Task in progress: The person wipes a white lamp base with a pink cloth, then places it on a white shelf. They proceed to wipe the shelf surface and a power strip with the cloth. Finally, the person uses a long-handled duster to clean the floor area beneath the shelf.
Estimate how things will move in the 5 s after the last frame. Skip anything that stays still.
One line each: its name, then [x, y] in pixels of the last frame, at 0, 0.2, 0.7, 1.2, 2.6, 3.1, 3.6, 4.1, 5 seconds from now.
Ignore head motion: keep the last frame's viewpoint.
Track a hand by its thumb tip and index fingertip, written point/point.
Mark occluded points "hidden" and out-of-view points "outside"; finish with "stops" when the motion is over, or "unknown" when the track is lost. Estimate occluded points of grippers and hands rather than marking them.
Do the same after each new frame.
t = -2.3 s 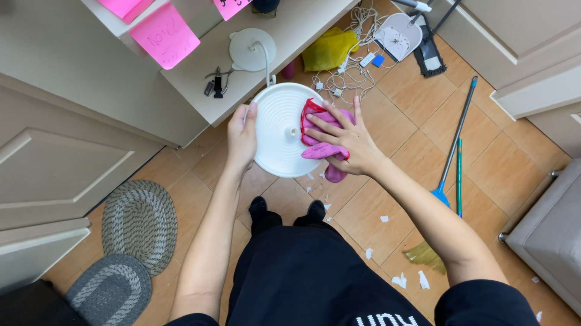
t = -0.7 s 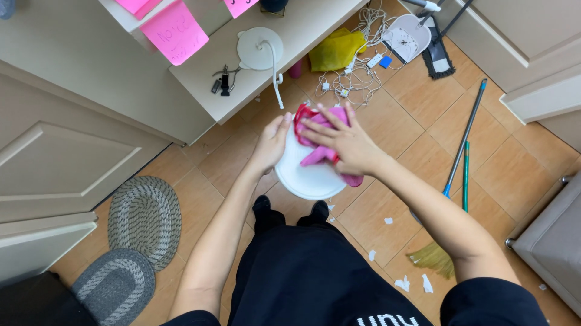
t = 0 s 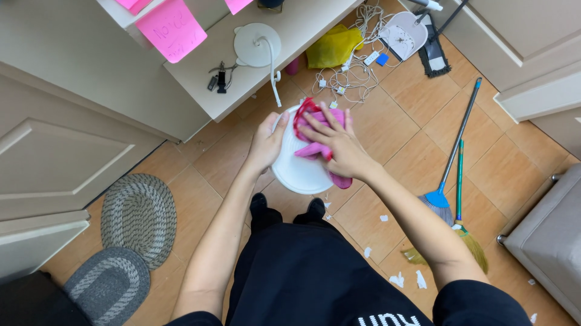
white round lamp base: [304, 156] [302, 156] [295, 130] [294, 134] [305, 129] [312, 131] [359, 139] [383, 143] [363, 134]
pink cloth with red trim: [322, 138] [305, 153] [339, 144] [339, 150] [306, 146] [353, 151] [355, 159] [423, 139] [387, 144]
left hand: [283, 113]/[287, 129] [287, 120]/[289, 129] [268, 115]/[272, 117] [266, 118]/[271, 119] [284, 129]/[284, 130] [294, 132]/[291, 124] [342, 136]/[341, 131] [364, 135]/[362, 130] [353, 134]/[343, 126]
right hand: [318, 156]/[301, 123] [318, 181]/[287, 172] [335, 144]/[332, 138] [334, 145]/[338, 126] [314, 153]/[312, 131] [367, 149]/[352, 139] [352, 166]/[360, 140] [424, 132]/[422, 126] [394, 144]/[390, 123]

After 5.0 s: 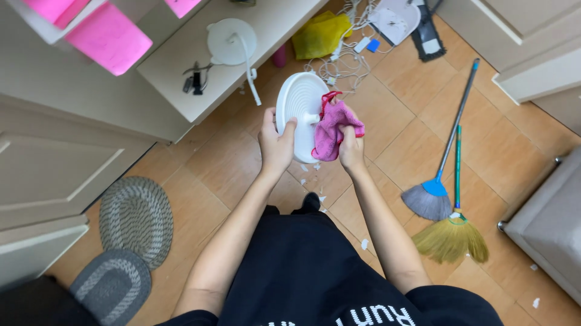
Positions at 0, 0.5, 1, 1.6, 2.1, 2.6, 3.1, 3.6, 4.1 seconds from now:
white round lamp base: [304, 118] [236, 123] [231, 108] [256, 130] [260, 138] [254, 130] [252, 137] [238, 130] [237, 127]
pink cloth with red trim: [335, 127] [254, 141] [257, 138] [272, 161] [272, 159] [304, 129] [270, 129] [245, 111] [232, 129]
left hand: [293, 118]/[284, 110] [231, 136]/[223, 127] [224, 132]/[218, 122] [243, 137]/[239, 123] [243, 135]/[241, 115] [230, 127]/[230, 124] [229, 131]/[232, 126] [216, 130]/[218, 123] [208, 132]/[212, 123]
right hand: [342, 126]/[338, 105] [254, 142]/[251, 118] [249, 137]/[246, 128] [270, 148]/[270, 140] [269, 152]/[276, 147] [304, 112]/[311, 104] [267, 117]/[274, 110] [243, 148]/[236, 135] [246, 126]/[254, 109]

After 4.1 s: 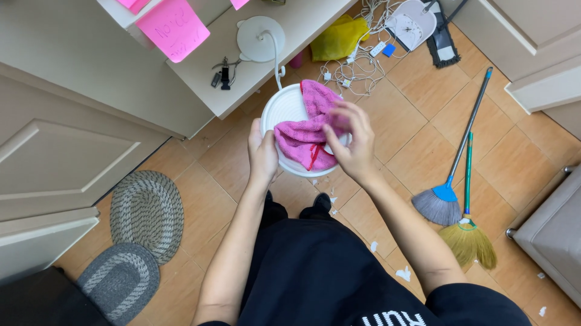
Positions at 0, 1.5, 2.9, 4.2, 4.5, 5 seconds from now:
white round lamp base: [301, 127] [297, 127] [301, 128] [305, 141] [292, 128] [290, 135]
pink cloth with red trim: [309, 129] [307, 132] [333, 122] [311, 145] [305, 139] [300, 144]
right hand: [325, 127]/[333, 110] [308, 139]/[308, 116] [343, 116]/[342, 105] [306, 145]/[303, 130] [303, 138]/[308, 129] [297, 141]/[306, 136]

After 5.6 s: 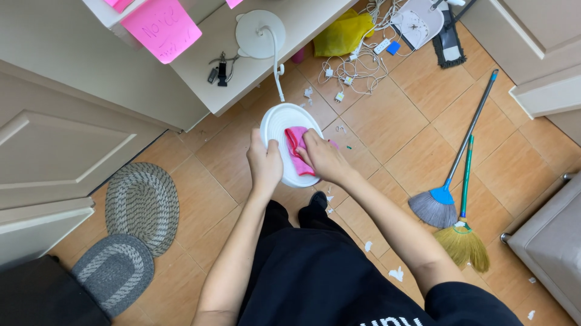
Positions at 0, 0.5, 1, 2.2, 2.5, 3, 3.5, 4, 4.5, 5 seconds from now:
white round lamp base: [290, 145] [291, 134] [279, 122] [312, 151] [311, 133] [300, 132] [298, 138] [306, 137] [309, 156] [269, 171]
pink cloth with red trim: [299, 149] [311, 153] [308, 121] [341, 138] [345, 126] [321, 115] [308, 104] [309, 102] [340, 134] [333, 158]
left hand: [271, 139]/[268, 133] [283, 139]/[279, 135] [260, 132]/[258, 125] [323, 173]/[309, 132] [314, 168]/[332, 142] [278, 131]/[284, 121] [279, 133]/[285, 122] [295, 159]/[297, 140] [271, 161]/[272, 139] [249, 168]/[249, 164]
right hand: [296, 151]/[306, 142] [311, 128]/[303, 132] [312, 124]/[324, 110] [335, 124]/[330, 129] [340, 104]/[334, 113] [322, 115]/[337, 73] [303, 109]/[307, 79] [316, 106]/[312, 96] [329, 141]/[325, 140] [327, 145]/[333, 152]

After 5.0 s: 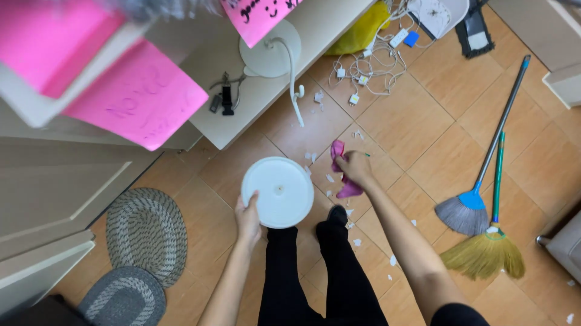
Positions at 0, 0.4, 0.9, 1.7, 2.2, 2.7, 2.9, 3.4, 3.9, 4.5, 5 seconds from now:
white round lamp base: [278, 191] [262, 193] [262, 187] [262, 161] [264, 154] [266, 153] [265, 153] [285, 164] [263, 126] [235, 108] [206, 104]
pink cloth with red trim: [343, 169] [313, 121] [302, 120] [293, 166] [297, 180] [296, 173] [296, 170] [319, 170] [293, 138] [301, 141] [267, 131]
white cat-ear lamp head with curved neck: [271, 50] [271, 50] [261, 47] [243, 98] [246, 157] [226, 166] [232, 159] [255, 113] [241, 63] [267, 65] [194, 80]
left hand: [256, 191]/[256, 185] [244, 197]/[243, 192] [246, 190]/[246, 185] [243, 169]/[246, 166] [243, 170]/[246, 167] [249, 170]/[252, 168] [256, 169]/[255, 168] [259, 165]/[259, 156] [239, 142]/[237, 134] [208, 124]/[202, 117] [182, 121]/[180, 115]
right hand: [336, 156]/[342, 162] [290, 114]/[303, 89] [294, 99]/[297, 100] [295, 159]/[296, 156] [301, 164]/[300, 158] [292, 164]/[292, 155] [293, 158]/[291, 149] [307, 156]/[291, 156] [277, 127]/[280, 112] [294, 112]/[299, 119] [259, 121]/[249, 108]

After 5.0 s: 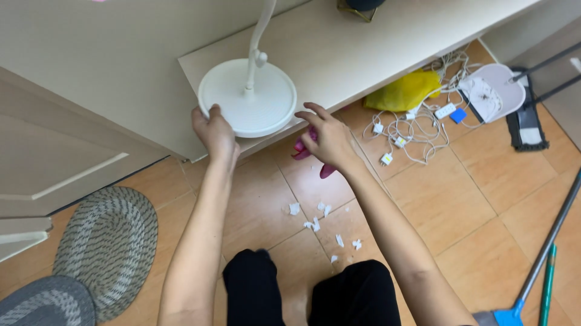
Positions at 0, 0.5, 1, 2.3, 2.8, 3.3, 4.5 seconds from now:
white round lamp base: [248, 96] [203, 73] [187, 42] [264, 39] [259, 39] [258, 36] [254, 62]
pink cloth with red trim: [310, 149] [288, 128] [287, 99] hidden hidden hidden [362, 110]
white cat-ear lamp head with curved neck: [261, 27] [207, 6] outside hidden hidden hidden outside
black clip: hidden hidden [244, 81] [310, 48] [310, 48] [310, 48] [323, 67]
metal nail nippers: [275, 72] [275, 72] [260, 73] [322, 35] [322, 35] [322, 35] [330, 67]
left hand: [213, 106]/[213, 100] [164, 84]/[162, 75] [151, 54]/[148, 43] [262, 59]/[245, 37] [265, 59]/[244, 36] [262, 49]/[243, 35] [315, 86]/[313, 80]
right hand: [306, 134]/[299, 115] [270, 97]/[275, 85] [247, 57]/[241, 36] unknown

